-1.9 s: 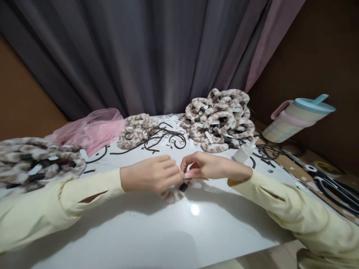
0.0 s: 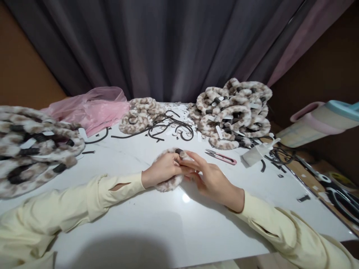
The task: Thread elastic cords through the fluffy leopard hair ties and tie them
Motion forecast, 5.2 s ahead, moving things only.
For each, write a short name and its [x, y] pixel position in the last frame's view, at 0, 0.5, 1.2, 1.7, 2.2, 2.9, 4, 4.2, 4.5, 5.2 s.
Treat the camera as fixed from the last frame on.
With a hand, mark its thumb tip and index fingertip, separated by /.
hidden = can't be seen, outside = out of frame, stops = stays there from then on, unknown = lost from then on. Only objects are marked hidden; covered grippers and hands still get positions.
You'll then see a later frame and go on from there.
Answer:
fluffy leopard hair tie with black cord: [169, 170] [167, 170] [168, 170] [167, 171] [167, 171] [167, 172] [171, 170] [171, 170] [170, 170] [181, 169]
left hand: [198, 172]/[191, 170] [194, 169]/[185, 169] [188, 168]/[190, 172] [188, 171]/[189, 172] unknown
right hand: [193, 173]/[184, 152] [192, 172]/[186, 148] [191, 171]/[184, 154] [192, 171]/[185, 153] [192, 169]/[191, 153] [188, 170]/[188, 155] [188, 168]/[193, 177] [188, 167]/[192, 179] [190, 168]/[189, 175] [197, 169]/[189, 169]

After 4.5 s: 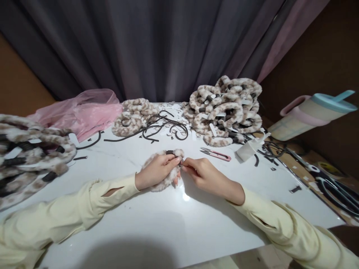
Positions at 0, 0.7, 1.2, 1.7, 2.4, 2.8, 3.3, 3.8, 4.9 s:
fluffy leopard hair tie with black cord: [165, 171] [175, 170] [173, 170] [174, 168] [175, 169] [173, 165] [171, 162] [170, 163] [167, 159]
left hand: [184, 159]/[181, 171] [187, 176]/[188, 174] [182, 165]/[174, 180] [181, 164]/[178, 172] [186, 165]/[179, 174] [182, 160]/[171, 170] [178, 162]/[176, 170] [178, 165]/[176, 171] [177, 171]/[182, 168]
right hand: [185, 167]/[184, 174] [191, 169]/[182, 169] [193, 166]/[180, 164] [190, 167]/[181, 163] [188, 166]/[180, 166] [180, 176]/[186, 168] [187, 171]/[181, 174] [195, 169]/[184, 174] [186, 167]/[181, 167]

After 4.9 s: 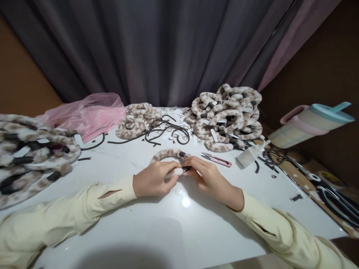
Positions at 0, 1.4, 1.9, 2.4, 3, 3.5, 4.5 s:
fluffy leopard hair tie with black cord: [169, 163] [172, 173] [170, 169] [168, 173] [170, 172] [170, 166] [169, 171]
left hand: [178, 175]/[183, 172] [183, 168]/[179, 183] [182, 167]/[177, 182] [180, 166]/[171, 174] [184, 167]/[174, 177] [185, 171]/[173, 182] [183, 170]/[175, 177]
right hand: [188, 171]/[183, 171] [194, 170]/[180, 164] [187, 173]/[177, 161] [188, 174]/[175, 165] [192, 170]/[178, 166] [190, 172]/[179, 171] [187, 172]/[178, 168]

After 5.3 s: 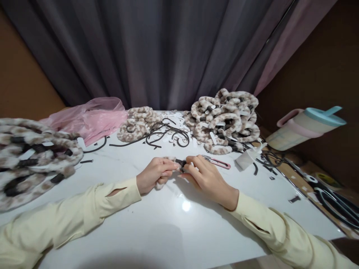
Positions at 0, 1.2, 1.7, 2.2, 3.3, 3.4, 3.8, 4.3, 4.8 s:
fluffy leopard hair tie with black cord: [169, 173] [167, 167] [166, 165] [168, 176] stops
left hand: [180, 164]/[173, 171] [183, 172]/[177, 181] [183, 173]/[180, 181] [189, 166]/[189, 175] [190, 172]/[189, 174] [190, 172]/[188, 177] [189, 177]/[188, 180] [187, 169]/[182, 175] [186, 166]/[183, 175]
right hand: [184, 174]/[185, 172] [186, 168]/[181, 168] [186, 169]/[180, 168] [188, 171]/[188, 161] [184, 179]/[183, 157] [184, 180]/[183, 160] [190, 181]/[181, 164] [189, 174]/[186, 164] [184, 176]/[186, 186]

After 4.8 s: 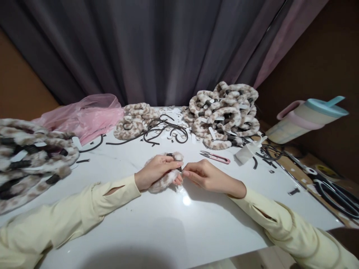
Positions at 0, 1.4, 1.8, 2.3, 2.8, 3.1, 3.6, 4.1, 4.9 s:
pink thread snips: [215, 158] [214, 152] [200, 178] [210, 181] [203, 181] [192, 182] stops
right hand: [183, 173]/[185, 182] [219, 155]/[217, 160] [211, 180]/[202, 178] [215, 183]/[209, 191] [199, 181]/[205, 197] [190, 181]/[196, 196] [190, 182]/[197, 197] [189, 181]/[197, 197] [187, 179]/[194, 194]

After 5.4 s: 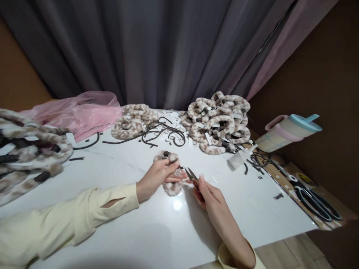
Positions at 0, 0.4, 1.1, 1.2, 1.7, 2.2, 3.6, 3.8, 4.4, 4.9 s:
pink thread snips: [195, 182] [193, 178] [197, 180] [197, 180] [196, 180] [192, 179] [187, 176] [187, 176] [192, 178] [200, 177]
right hand: [196, 175]/[198, 195] [191, 181]/[186, 169] [193, 182]/[190, 168] [193, 182]/[192, 167] [193, 182]/[192, 167] [193, 184]/[191, 168] [188, 180]/[184, 169] [188, 180]/[183, 170] [193, 179]/[191, 168] [197, 177]/[195, 183]

